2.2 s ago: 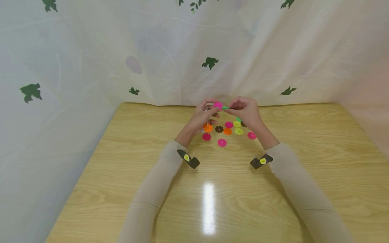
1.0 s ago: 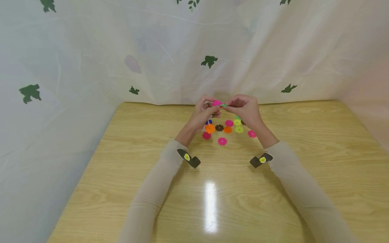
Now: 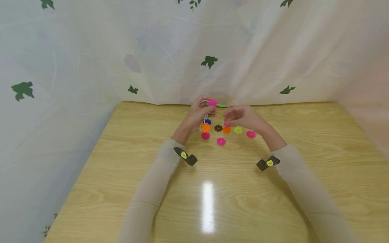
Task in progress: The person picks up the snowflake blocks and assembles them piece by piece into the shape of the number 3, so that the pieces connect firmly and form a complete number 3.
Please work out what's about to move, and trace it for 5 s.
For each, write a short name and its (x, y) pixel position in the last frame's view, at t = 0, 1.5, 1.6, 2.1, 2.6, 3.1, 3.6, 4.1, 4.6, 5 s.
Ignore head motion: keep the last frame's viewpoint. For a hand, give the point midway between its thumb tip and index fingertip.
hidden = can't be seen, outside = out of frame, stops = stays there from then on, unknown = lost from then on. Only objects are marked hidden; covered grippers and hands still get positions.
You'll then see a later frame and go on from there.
pink snowflake block: (221, 142) (219, 141) (219, 141) (220, 141) (221, 143) (222, 139) (222, 123) (227, 107) stops
right hand: (226, 120) (220, 142) (220, 141) (220, 143) (222, 144) (222, 140) (223, 120) (228, 106) stops

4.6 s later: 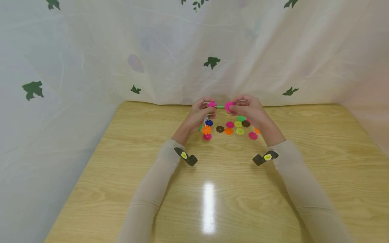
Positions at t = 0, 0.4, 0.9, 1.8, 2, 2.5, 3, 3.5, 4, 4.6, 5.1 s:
chain of linked snowflake blocks: (209, 112) (209, 112) (210, 112) (209, 112) (209, 112) (209, 112) (210, 112) (213, 117) (222, 127) (221, 133) (220, 133)
pink snowflake block: (229, 107) (228, 108) (228, 107) (228, 106) (228, 107) (227, 107) (226, 105) (226, 105) (225, 111) (221, 116) (219, 118)
left hand: (216, 106) (216, 106) (217, 105) (219, 105) (219, 106) (220, 106) (219, 104) (217, 104) (222, 114) stops
right hand: (231, 105) (231, 107) (230, 106) (228, 104) (228, 104) (229, 105) (227, 103) (228, 104) (227, 107) (222, 114) (232, 113)

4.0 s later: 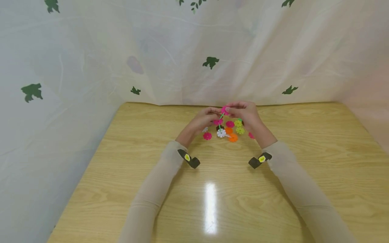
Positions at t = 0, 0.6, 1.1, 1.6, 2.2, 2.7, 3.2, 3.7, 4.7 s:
pink snowflake block: (225, 111) (220, 116) stops
pink snowflake block: (251, 136) (251, 136) (251, 136) (251, 136) (252, 134) (252, 134) (244, 127) (231, 116) (227, 113)
right hand: (227, 107) (222, 113) (231, 112) (249, 127) (251, 135) (251, 136) (243, 127) (230, 114) (227, 114)

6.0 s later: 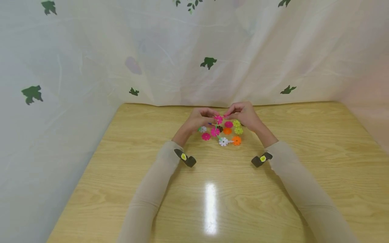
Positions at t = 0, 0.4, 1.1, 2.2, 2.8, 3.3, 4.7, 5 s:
orange snowflake block: (256, 130) (256, 130) (256, 130) (256, 130) (256, 130) (256, 130) (254, 129) (246, 129)
right hand: (226, 116) (225, 117) (225, 117) (225, 117) (232, 115) (250, 120) (253, 129) (245, 127)

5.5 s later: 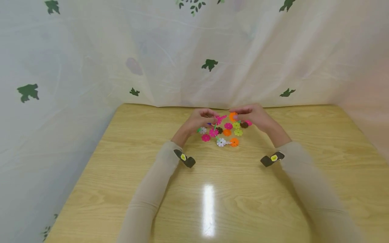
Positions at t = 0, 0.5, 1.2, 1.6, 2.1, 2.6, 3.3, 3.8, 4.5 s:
chain of linked snowflake blocks: (218, 134) (218, 135) (218, 134) (219, 134) (220, 134) (220, 135) (219, 134) (219, 134) (223, 141)
pink snowflake block: (219, 119) (218, 120) (219, 120) (219, 120) (220, 120) (219, 121) (219, 121) (218, 120) (215, 131)
pink snowflake block: (224, 117) (223, 117) (223, 117) (224, 117) (224, 117) (223, 117) (223, 117) (222, 116) (217, 125)
orange snowflake block: (233, 117) (230, 112) (229, 113) (228, 113) (228, 113) (228, 113) (227, 113) (227, 113) (221, 120)
right hand: (233, 114) (229, 109) (230, 111) (229, 112) (229, 112) (228, 112) (227, 111) (228, 111) (224, 117)

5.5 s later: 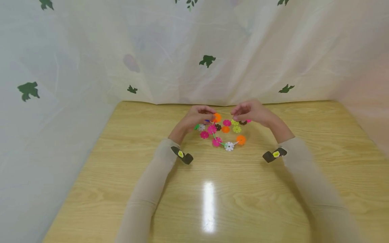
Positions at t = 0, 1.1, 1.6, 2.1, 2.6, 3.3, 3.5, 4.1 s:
yellow snowflake block: (236, 129) (236, 129) (236, 129) (234, 128) (230, 116) (225, 113) stops
right hand: (234, 116) (236, 130) (237, 130) (234, 127) (230, 114) (226, 113) stops

